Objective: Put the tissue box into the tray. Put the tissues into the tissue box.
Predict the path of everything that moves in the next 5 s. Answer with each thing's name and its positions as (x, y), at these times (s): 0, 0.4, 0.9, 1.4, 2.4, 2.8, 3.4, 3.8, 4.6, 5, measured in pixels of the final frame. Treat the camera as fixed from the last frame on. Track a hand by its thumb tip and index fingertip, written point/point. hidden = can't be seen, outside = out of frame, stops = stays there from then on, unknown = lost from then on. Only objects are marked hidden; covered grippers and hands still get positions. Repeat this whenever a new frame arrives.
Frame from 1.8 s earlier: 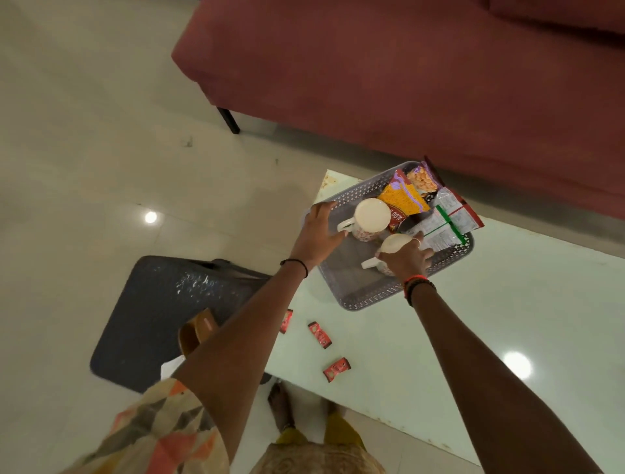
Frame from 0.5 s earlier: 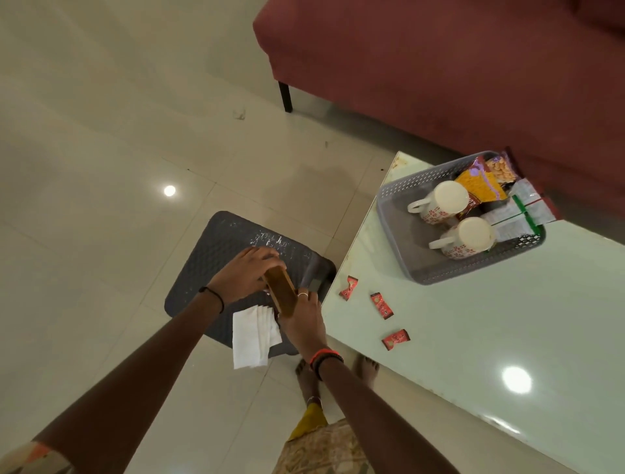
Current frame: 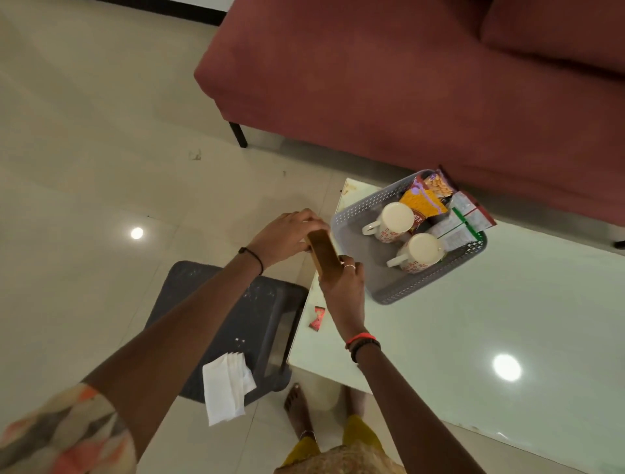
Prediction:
brown wooden tissue holder: (324, 254) (368, 247) (367, 253) stops
stack of white tissues: (227, 387) (227, 387) (227, 387) (229, 383) (233, 378) (240, 373) (265, 340) (316, 304) (364, 256) (355, 259)
left hand: (312, 249)/(327, 226) (360, 239)/(372, 222) (356, 246)/(367, 229) (357, 245)/(369, 225) (214, 388)/(199, 392) (223, 384)/(216, 391) (247, 340)/(246, 339) (312, 299)/(306, 302) (370, 239)/(371, 222) (361, 236)/(364, 234)
right hand: (323, 272)/(338, 261) (369, 263)/(384, 251) (371, 270)/(381, 258) (371, 270)/(384, 258) (243, 369)/(258, 354) (230, 380)/(253, 362) (255, 342)/(261, 335) (318, 298)/(328, 289) (385, 248)/(391, 238) (379, 261)/(380, 247)

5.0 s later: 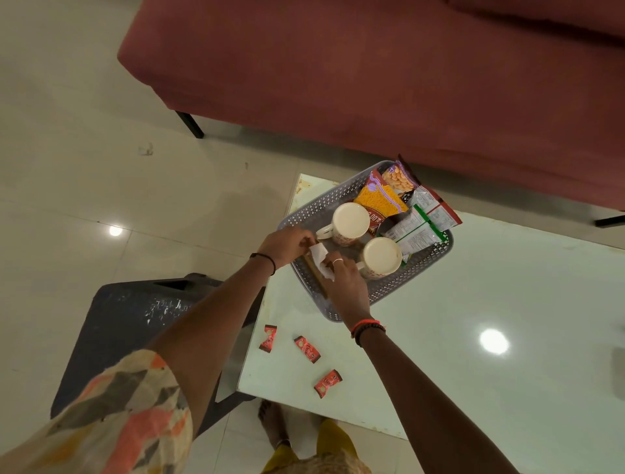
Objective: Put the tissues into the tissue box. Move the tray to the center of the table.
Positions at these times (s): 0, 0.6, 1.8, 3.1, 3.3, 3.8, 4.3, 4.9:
stack of white tissues: (321, 259) (316, 256) (484, 321) stops
grey perforated plastic tray: (366, 240) (366, 240) (364, 241) (396, 349) (432, 396) (563, 452) (565, 377) (533, 336)
left hand: (309, 246)/(313, 242) (293, 250)/(303, 243) (297, 276)/(299, 278) (291, 352)/(297, 366) (319, 386)/(327, 397) (445, 413)/(447, 419) (473, 344)/(467, 349) (451, 313)/(443, 315)
right hand: (329, 274)/(330, 258) (329, 265)/(327, 261) (416, 167)/(413, 188) (518, 308)/(510, 326) (567, 371)/(568, 393) outside outside outside

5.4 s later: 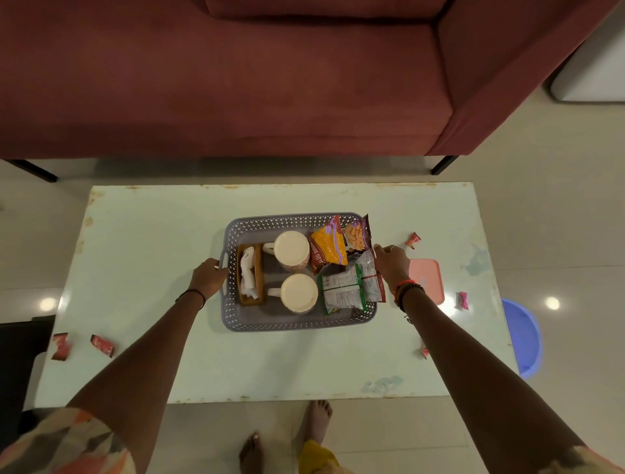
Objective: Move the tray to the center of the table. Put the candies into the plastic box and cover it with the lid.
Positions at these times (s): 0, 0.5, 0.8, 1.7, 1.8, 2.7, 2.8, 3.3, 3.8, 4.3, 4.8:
pink plastic lid: (427, 280) (427, 280) (427, 280) (424, 281) (424, 281) (425, 285) (426, 284) (427, 284) (430, 282) (459, 259) (464, 250)
clear plastic box: (424, 282) (424, 282) (424, 282) (415, 284) (415, 285) (414, 291) (414, 290) (413, 290) (409, 290) (406, 284) (413, 287)
left hand: (225, 268)/(221, 271) (215, 298)/(208, 293) (238, 318)/(239, 315) (414, 278)/(421, 267) (413, 269)/(421, 251) (419, 287)/(406, 266) (420, 286)/(410, 269) (421, 287)/(408, 268) (404, 285)/(401, 269) (396, 278)/(391, 265) (412, 269)/(403, 258)
right hand: (378, 245)/(378, 259) (381, 277)/(379, 280) (398, 316)/(393, 313) (438, 305)/(446, 311) (428, 304)/(433, 311) (441, 296)/(451, 296) (440, 295)/(450, 297) (442, 292)/(451, 295) (443, 292)/(460, 290) (479, 263)/(478, 264) (463, 272)/(458, 269)

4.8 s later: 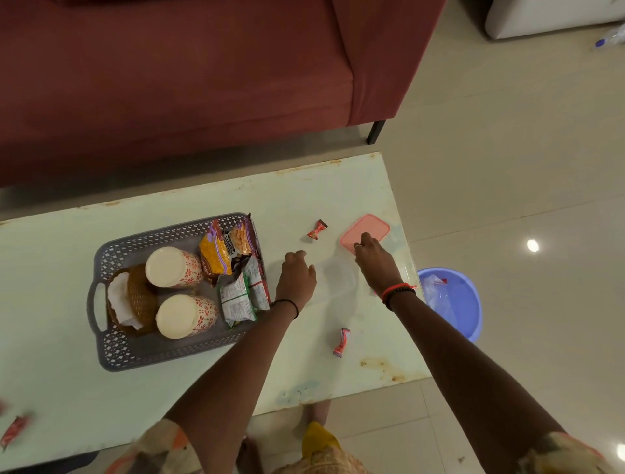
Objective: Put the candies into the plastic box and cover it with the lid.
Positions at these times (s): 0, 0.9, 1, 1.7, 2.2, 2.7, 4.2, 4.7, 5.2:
red wrapped candy: outside outside outside outside outside outside (206, 290) (303, 270) hidden
red wrapped candy: outside outside outside outside outside outside (206, 295) (302, 276) hidden
red wrapped candy: (13, 432) (13, 432) (13, 432) (13, 432) (10, 429) (23, 395) (312, 279) (330, 279) hidden
left hand: (309, 265)/(303, 253) (76, 362)/(90, 350) (19, 405)/(38, 390) outside outside outside (208, 300)/(201, 289) (311, 281)/(303, 270) (331, 279)/(330, 265)
right hand: (368, 257)/(363, 255) (166, 315)/(163, 311) (122, 342)/(121, 338) (18, 450)/(2, 444) outside (7, 405)/(16, 395) (307, 282)/(306, 283) (348, 280)/(346, 270) (335, 336)/(351, 320)

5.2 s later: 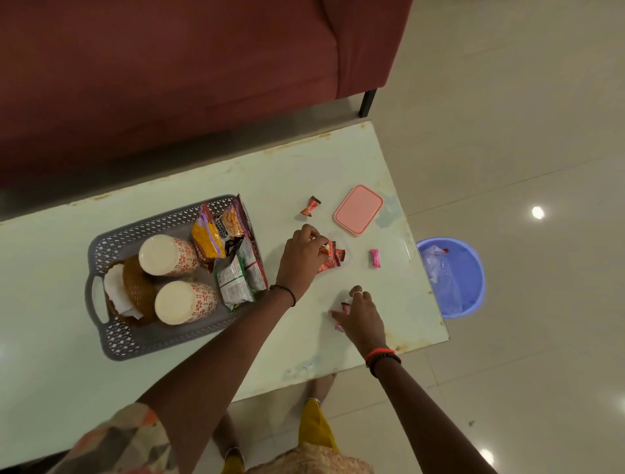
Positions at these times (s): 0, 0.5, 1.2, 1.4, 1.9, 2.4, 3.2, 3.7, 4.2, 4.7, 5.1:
pink plastic lid: (357, 209) (357, 209) (357, 209) (357, 209) (357, 209) (357, 209) (357, 209) (357, 210) (355, 207) (322, 250) (322, 247)
red wrapped candy: (311, 206) (311, 206) (311, 205) (311, 205) (311, 205) (317, 253) hidden hidden hidden hidden hidden
red and pink wrapped candy: (343, 315) (353, 273) hidden hidden hidden hidden hidden hidden hidden hidden hidden
small pink candy: (375, 258) (375, 258) (375, 254) (371, 255) (379, 252) (370, 235) hidden hidden hidden hidden hidden
left hand: (327, 254)/(325, 240) (311, 234)/(311, 225) (306, 209)/(303, 202) (314, 209)/(305, 200) (312, 207)/(305, 201) (319, 254)/(317, 242) (294, 256)/(297, 255) (295, 247)/(297, 254) (281, 242)/(299, 250) (302, 248)/(304, 250) (302, 242)/(301, 250)
right hand: (335, 311)/(351, 294) (347, 268)/(349, 261) (376, 252)/(384, 253) (373, 258)/(377, 255) (379, 248)/(380, 253) (373, 232)/(374, 236) (361, 200)/(336, 186) (371, 220)/(353, 190) (380, 211)/(371, 208) (343, 270)/(336, 258) (353, 248)/(344, 229)

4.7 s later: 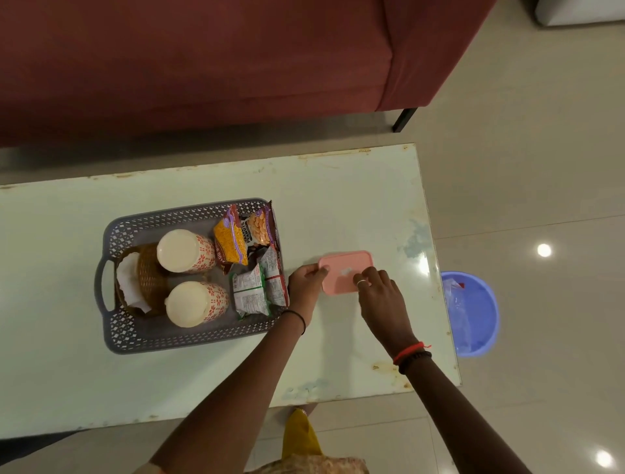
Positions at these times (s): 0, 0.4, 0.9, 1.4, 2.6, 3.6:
left hand: (326, 267)/(326, 268) (327, 261)/(323, 268) (329, 260)/(323, 246) (332, 260)/(335, 240) (349, 288)/(351, 255) (346, 287)/(350, 255)
right hand: (366, 298)/(360, 284) (381, 277)/(373, 255) (385, 281)/(377, 253) (384, 269)/(377, 261) (384, 300)/(383, 291) (380, 272)/(374, 267)

